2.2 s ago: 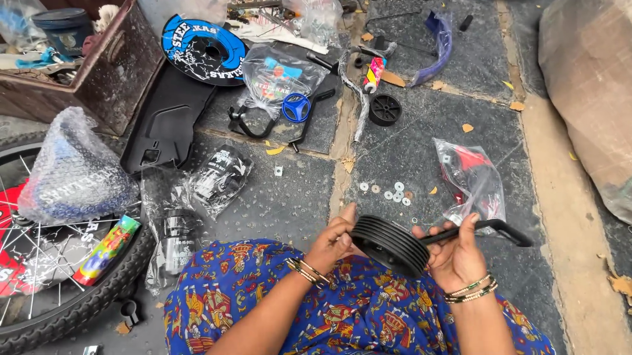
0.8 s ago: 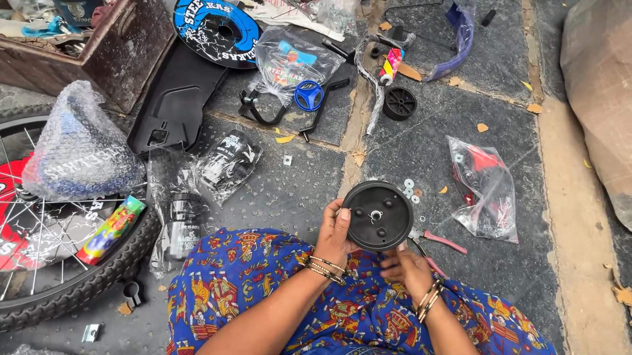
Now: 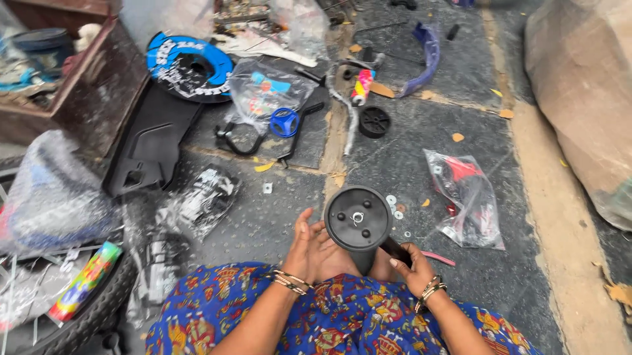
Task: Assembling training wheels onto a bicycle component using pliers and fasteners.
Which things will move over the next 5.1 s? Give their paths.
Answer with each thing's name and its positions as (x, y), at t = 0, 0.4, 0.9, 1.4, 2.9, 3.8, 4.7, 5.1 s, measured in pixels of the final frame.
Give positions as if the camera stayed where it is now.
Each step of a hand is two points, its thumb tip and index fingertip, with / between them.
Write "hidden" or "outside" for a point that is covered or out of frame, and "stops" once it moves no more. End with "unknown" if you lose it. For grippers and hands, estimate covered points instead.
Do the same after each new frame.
black training wheel with attached bracket: (359, 221) (424, 192) (476, 181) (528, 201) (425, 91) stops
black training wheel with blue hubcap: (373, 121) (373, 121) (373, 121) (373, 121) (352, 110) (389, 170) (362, 279) (342, 279)
bent black metal bracket: (297, 133) (297, 133) (297, 133) (297, 133) (297, 133) (291, 153) (307, 207) (307, 219)
left hand: (303, 223)/(314, 209) (337, 263)/(336, 256) (339, 263)/(340, 256) (336, 262)/(336, 255) (341, 268)/(332, 252) (301, 192)/(296, 190) (348, 258)/(340, 253) (347, 269)/(341, 257)
right hand: (391, 260)/(396, 250) (442, 252)/(453, 249) (470, 249)/(481, 250) (510, 266)/(525, 274) (362, 150)/(367, 135) (416, 217)/(418, 207) (412, 271)/(393, 254) (380, 276)/(387, 257)

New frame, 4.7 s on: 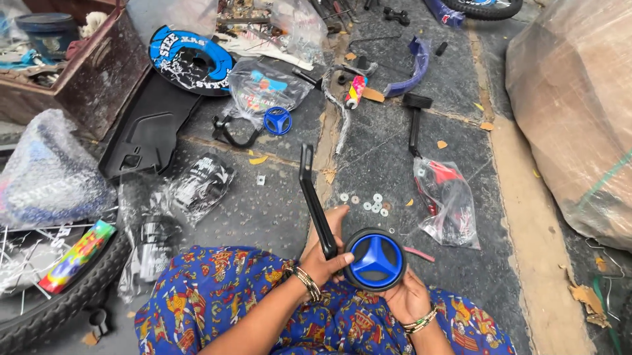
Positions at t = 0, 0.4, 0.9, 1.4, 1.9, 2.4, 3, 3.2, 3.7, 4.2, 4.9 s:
black training wheel with blue hubcap: (374, 260) (357, 263) (361, 257) (389, 251) (373, 264) (356, 252) (354, 245) (353, 243) (351, 243) (357, 255) (358, 259)
bent black metal bracket: (315, 204) (314, 216) (325, 218) (313, 201) (338, 210) (307, 209) (306, 206) (308, 207) (311, 203) (323, 210) (326, 216)
pink-handled pliers: (416, 252) (416, 252) (416, 252) (416, 252) (416, 252) (416, 252) (406, 258) (402, 260) (445, 240) (419, 246) (394, 238)
left hand: (351, 254)/(343, 250) (349, 265)/(344, 255) (355, 269)/(350, 259) (345, 253)/(340, 243) (355, 262)/(356, 252) (336, 248)/(332, 244) (337, 246)/(331, 237) (337, 244)/(331, 235) (338, 243)/(334, 234) (343, 253)/(342, 243) (346, 255)/(341, 246)
right hand: (410, 267)/(392, 252) (380, 272)/(386, 255) (360, 260)/(371, 254) (406, 242)/(382, 235) (392, 251)/(370, 239) (387, 253)/(384, 246) (397, 272)/(399, 242) (397, 275)/(402, 248) (442, 229)/(445, 227) (415, 239)/(417, 231) (382, 231)/(385, 224)

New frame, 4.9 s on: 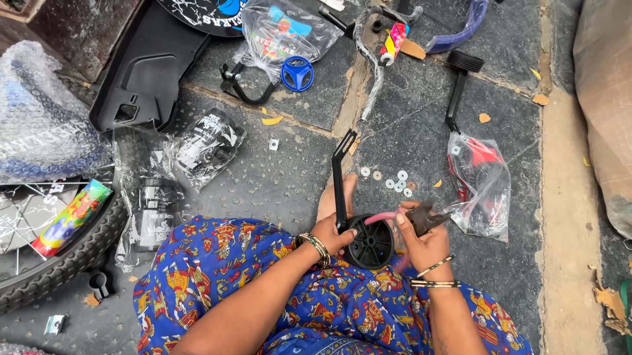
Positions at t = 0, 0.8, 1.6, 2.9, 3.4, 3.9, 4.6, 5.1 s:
black training wheel with blue hubcap: (369, 242) (354, 242) stops
bent black metal bracket: (339, 185) (328, 187) (343, 171) (277, 137) (264, 143) stops
pink-handled pliers: (415, 225) (486, 257) hidden (305, 255) (292, 237) (287, 239) (279, 249) (294, 238)
left hand: (355, 232)/(351, 219) (339, 227)/(338, 227) (347, 235)/(350, 225) (321, 201)/(317, 193) (309, 194)/(304, 185) stops
right hand: (403, 216)/(408, 207) (412, 266)/(420, 225) (406, 264)/(402, 226) (527, 279)/(436, 226) (488, 274)/(427, 225) (531, 296)/(423, 225) (463, 269)/(425, 224) (545, 301)/(436, 225)

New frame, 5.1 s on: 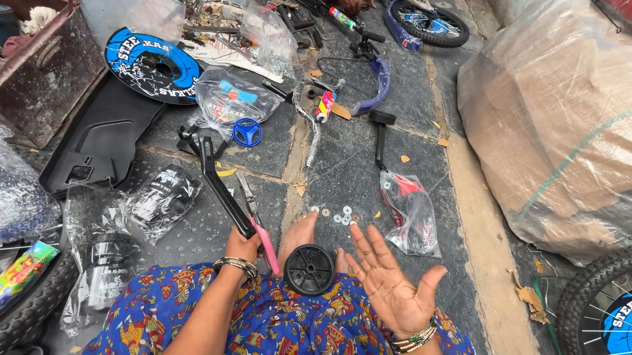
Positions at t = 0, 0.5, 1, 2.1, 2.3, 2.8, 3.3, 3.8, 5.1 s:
bent black metal bracket: (221, 192) (222, 193) (222, 192) (226, 195) (228, 195) (229, 197) (216, 215) (230, 208) (321, 169)
left hand: (264, 230)/(259, 225) (263, 231)/(258, 226) (263, 230)/(258, 227) (263, 233)/(259, 230) (264, 233)/(260, 231) (263, 235)/(261, 231) (253, 242)/(247, 236) (270, 241)/(267, 236) (338, 230)/(338, 220)
right hand: (449, 270)/(369, 229) (393, 277)/(372, 226) (388, 277)/(376, 224) (403, 214)/(422, 188) (400, 210)/(418, 184) (397, 207)/(411, 182) (434, 211)/(405, 187) (426, 215)/(400, 188) (401, 209)/(372, 188)

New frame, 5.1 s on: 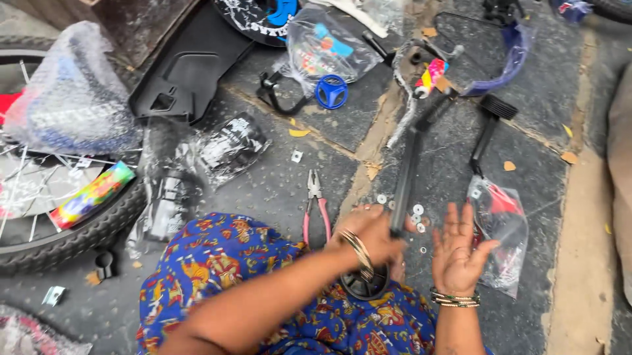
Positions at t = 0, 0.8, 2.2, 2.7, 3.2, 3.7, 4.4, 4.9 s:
bent black metal bracket: (408, 168) (275, 161) (262, 186) stops
left hand: (404, 240)/(406, 228) (269, 200)/(271, 190) (433, 319)/(416, 227) (424, 296)/(420, 218) (417, 287)/(415, 213) (411, 277)/(398, 209) (419, 319)/(444, 301) (411, 310)/(435, 281)
right hand: (496, 243)/(459, 202) (368, 178)/(335, 182) outside/(420, 242) (410, 340)/(414, 227) (415, 324)/(408, 220) (425, 318)/(410, 218) (443, 327)/(429, 217) (430, 330)/(428, 217)

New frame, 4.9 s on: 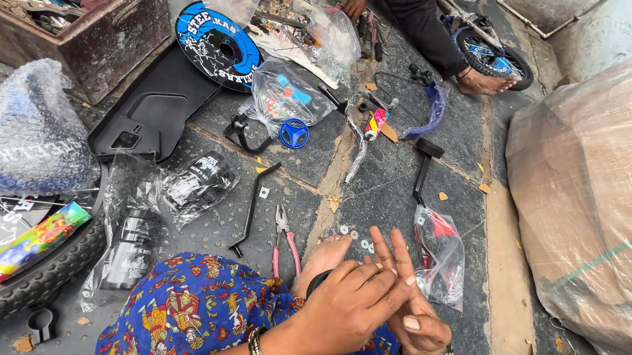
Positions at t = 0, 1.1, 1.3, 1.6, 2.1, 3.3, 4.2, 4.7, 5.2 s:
bent black metal bracket: (251, 209) (251, 209) (251, 209) (251, 209) (251, 209) (251, 209) (252, 191) (245, 186) (286, 190)
pink-handled pliers: (283, 237) (283, 237) (283, 237) (283, 237) (288, 228) (377, 258) (396, 268) (383, 275) (373, 279)
left hand: (390, 310)/(408, 281) (375, 302)/(399, 285) (364, 287)/(385, 266) (254, 194)/(244, 183) (312, 254)/(272, 230) (386, 307)/(374, 264) (239, 217)/(225, 206) (239, 208)/(226, 201) (283, 209)/(280, 194)
right hand: (408, 325)/(394, 231) (410, 322)/(389, 235) (410, 319)/(388, 234) (433, 281)/(396, 237) (361, 287)/(366, 243) (371, 302)/(370, 294) (393, 318)/(383, 304) unknown

